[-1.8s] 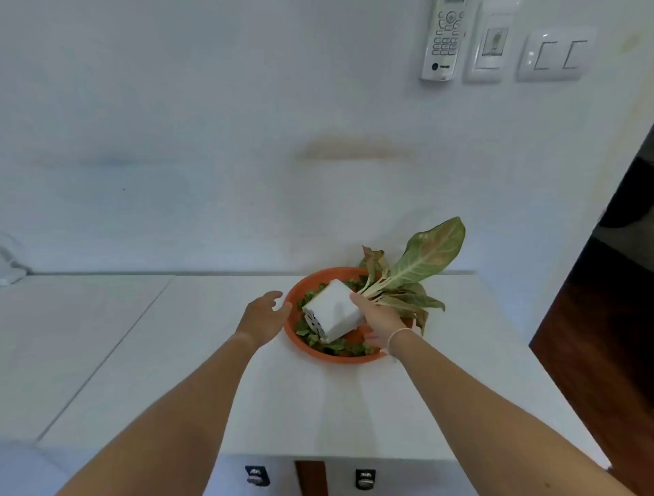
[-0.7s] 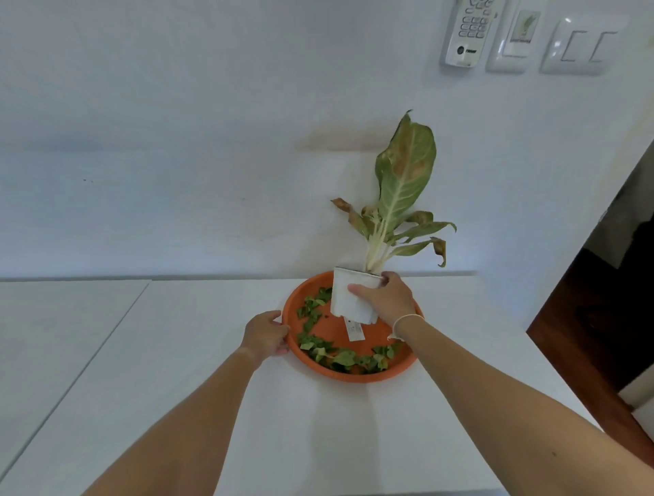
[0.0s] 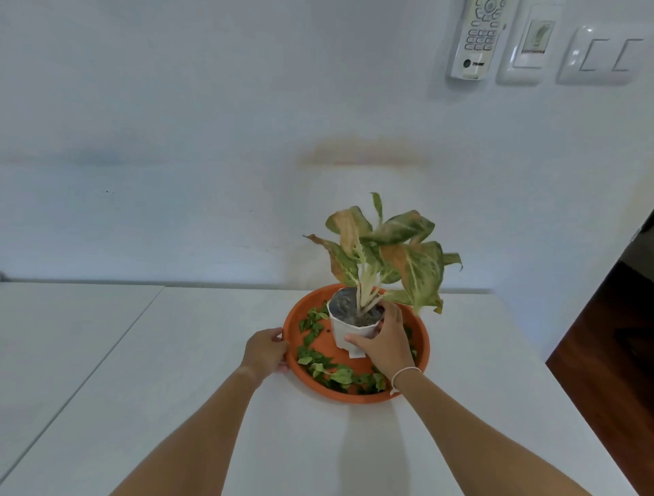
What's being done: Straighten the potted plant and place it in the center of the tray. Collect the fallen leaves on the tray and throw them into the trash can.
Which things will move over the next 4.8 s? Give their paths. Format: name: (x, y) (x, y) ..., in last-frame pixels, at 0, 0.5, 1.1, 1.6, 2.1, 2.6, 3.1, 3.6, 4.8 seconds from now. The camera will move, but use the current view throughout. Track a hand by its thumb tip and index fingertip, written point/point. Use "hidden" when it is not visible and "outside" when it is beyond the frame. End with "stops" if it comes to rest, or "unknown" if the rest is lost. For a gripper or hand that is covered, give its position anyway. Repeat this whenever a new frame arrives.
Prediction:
bunch of fallen green leaves: (316, 364) (316, 364) (316, 364) (316, 364) (316, 364) (316, 364) (336, 370) (337, 371) (309, 347)
bunch of fallen green leaves: (372, 382) (372, 382) (372, 382) (372, 382) (372, 382) (372, 382) (372, 374) (366, 383) (401, 356)
left hand: (285, 345)/(289, 334) (285, 342)/(286, 329) (286, 341)/(290, 332) (287, 342)/(288, 331) (286, 341)/(290, 333) (317, 343)/(311, 326) (349, 381)/(330, 366) (329, 371)/(340, 378) (305, 349)/(313, 345)
right hand: (345, 336)/(373, 301) (347, 337)/(376, 299) (361, 339)/(373, 292) (344, 331)/(372, 293) (346, 333)/(376, 295) (362, 359)/(383, 328) (360, 386)/(385, 352) (378, 368)/(371, 384) (396, 350)/(393, 351)

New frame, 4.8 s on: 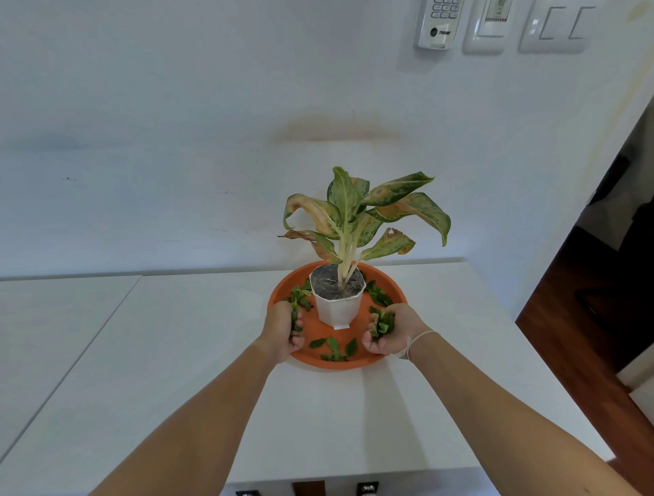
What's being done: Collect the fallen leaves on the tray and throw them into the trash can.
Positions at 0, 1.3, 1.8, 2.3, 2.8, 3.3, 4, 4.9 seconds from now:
bunch of fallen green leaves: (294, 322) hidden (319, 342) (313, 323) (322, 335) (331, 347) (331, 340) hidden
bunch of fallen green leaves: (382, 323) hidden (374, 310) hidden hidden hidden hidden hidden
left hand: (291, 324)/(298, 319) (326, 319)/(319, 338) (320, 338)/(323, 340) (312, 319)/(311, 333) (304, 329)/(317, 325) (333, 353)/(336, 350) (326, 331)/(325, 339) (299, 310)/(310, 323)
right hand: (378, 319)/(374, 319) (375, 299)/(377, 316) (381, 305)/(380, 312) (360, 308)/(362, 321) (356, 324)/(350, 335) (333, 350)/(352, 347) (356, 332)/(359, 342) (362, 317)/(365, 335)

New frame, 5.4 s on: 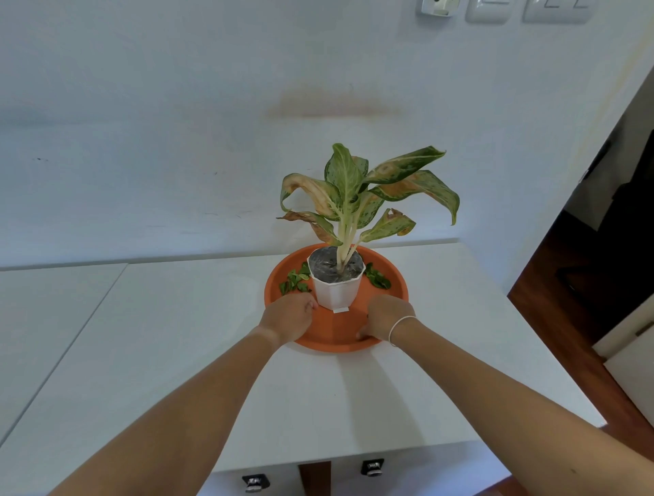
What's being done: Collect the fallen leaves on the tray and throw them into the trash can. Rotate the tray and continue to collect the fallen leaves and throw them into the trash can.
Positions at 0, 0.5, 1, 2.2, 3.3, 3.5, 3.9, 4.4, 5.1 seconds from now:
left hand: (306, 297)/(317, 304) (308, 301)/(319, 309) (316, 299)/(315, 317) outside outside outside outside (619, 478)/(597, 474) (478, 354)/(476, 336)
right hand: (354, 333)/(369, 326) (374, 308)/(373, 315) (371, 309)/(374, 322) outside outside outside outside outside (551, 354)/(535, 339)

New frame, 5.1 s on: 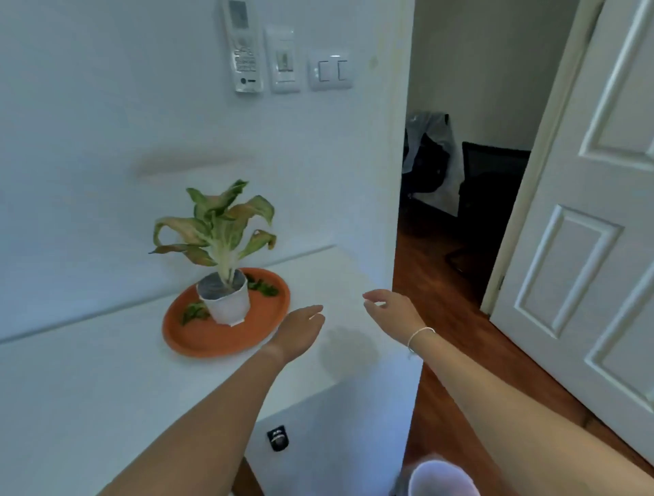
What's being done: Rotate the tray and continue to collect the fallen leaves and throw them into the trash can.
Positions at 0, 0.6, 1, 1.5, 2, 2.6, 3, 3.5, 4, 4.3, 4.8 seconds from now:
round orange tray: (227, 314) (227, 314) (230, 315) (227, 328) (228, 311) (227, 319) (229, 314) stops
left hand: (319, 316)/(323, 306) (185, 357)/(195, 351) (207, 350)/(197, 346) (175, 358)/(169, 346) (190, 344)/(172, 338) (165, 350)/(156, 341) (175, 350)/(160, 345) (181, 353)/(166, 345) (183, 347)/(172, 339) (187, 349)/(176, 337) (169, 346)/(181, 337)
right hand: (366, 301)/(361, 296) (275, 323)/(276, 316) (284, 302)/(291, 295) (284, 304)/(280, 304) (274, 315)/(270, 314) (282, 305)/(277, 306) (279, 308)/(278, 310) (272, 311)/(270, 314) (277, 311)/(275, 312) (272, 319)/(269, 318) (273, 309)/(284, 306)

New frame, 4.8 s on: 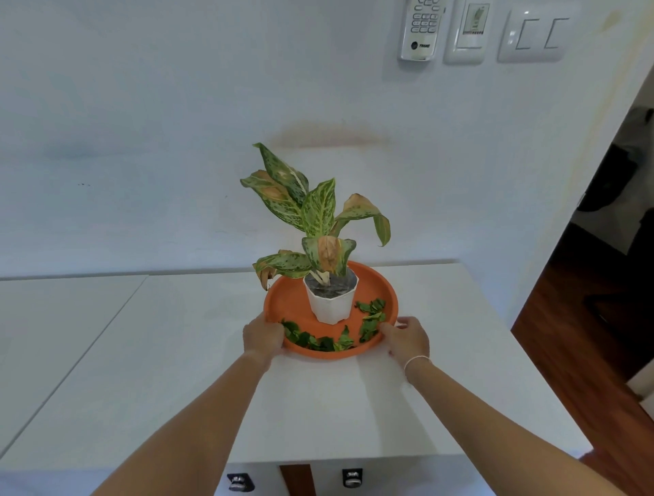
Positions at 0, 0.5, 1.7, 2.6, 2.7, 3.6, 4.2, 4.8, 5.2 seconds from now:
bunch of fallen green leaves: (305, 339) (316, 340) (328, 338) (314, 316) (314, 314) (323, 332) hidden hidden hidden
bunch of fallen green leaves: (370, 319) (368, 320) (358, 330) (345, 333) (347, 328) (376, 319) (350, 344) (362, 338) (370, 333)
left hand: (270, 329)/(283, 323) (329, 341)/(289, 317) (319, 334)/(331, 333) (304, 316)/(314, 328) (304, 318)/(313, 329) (332, 339)/(322, 331) (307, 308)/(303, 327) (299, 311)/(297, 320) (306, 322)/(302, 335)
right hand: (381, 325)/(392, 323) (359, 338)/(363, 295) (371, 323)/(352, 324) (350, 333)/(343, 337) (349, 333)/(342, 328) (363, 297)/(374, 312) (340, 336)/(362, 335) (341, 335)/(341, 328) (352, 326)/(360, 327)

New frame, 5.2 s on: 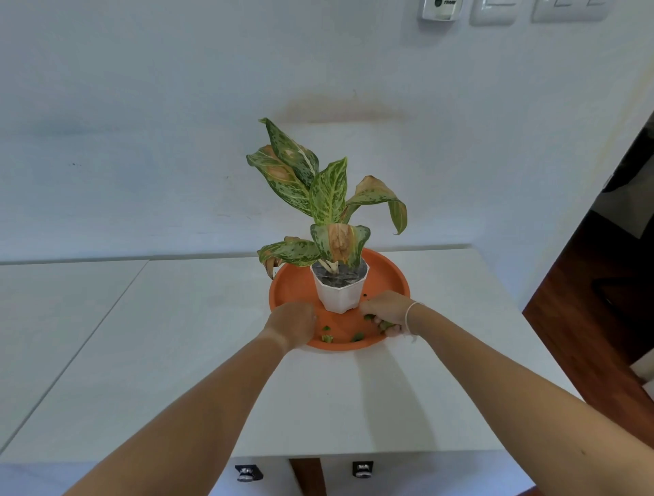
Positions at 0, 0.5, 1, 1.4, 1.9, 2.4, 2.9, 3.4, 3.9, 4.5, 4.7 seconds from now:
bunch of fallen green leaves: hidden (328, 335) (330, 333) (319, 309) hidden hidden hidden (324, 331) hidden hidden hidden
bunch of fallen green leaves: (382, 324) (381, 323) (381, 323) (380, 322) (396, 308) (372, 318) (381, 311) (391, 304) (394, 298) (377, 283) (371, 287)
left hand: (314, 311)/(310, 323) (325, 323)/(319, 335) (326, 326)/(320, 335) (320, 310)/(320, 323) (308, 294)/(305, 311) (323, 316)/(323, 321) (328, 321)/(322, 316) (322, 319)/(315, 319) (325, 323)/(320, 324) (322, 318)/(318, 319) (318, 316)/(314, 321)
right hand: (362, 315)/(371, 317) (342, 337)/(357, 322) (357, 325)/(356, 321) (365, 317)/(371, 315) (384, 298)/(387, 302) (365, 318)/(378, 317) (371, 310)/(375, 311) (376, 289)/(377, 298) (381, 290)/(373, 288) (373, 283)/(376, 295) (369, 287)/(367, 292)

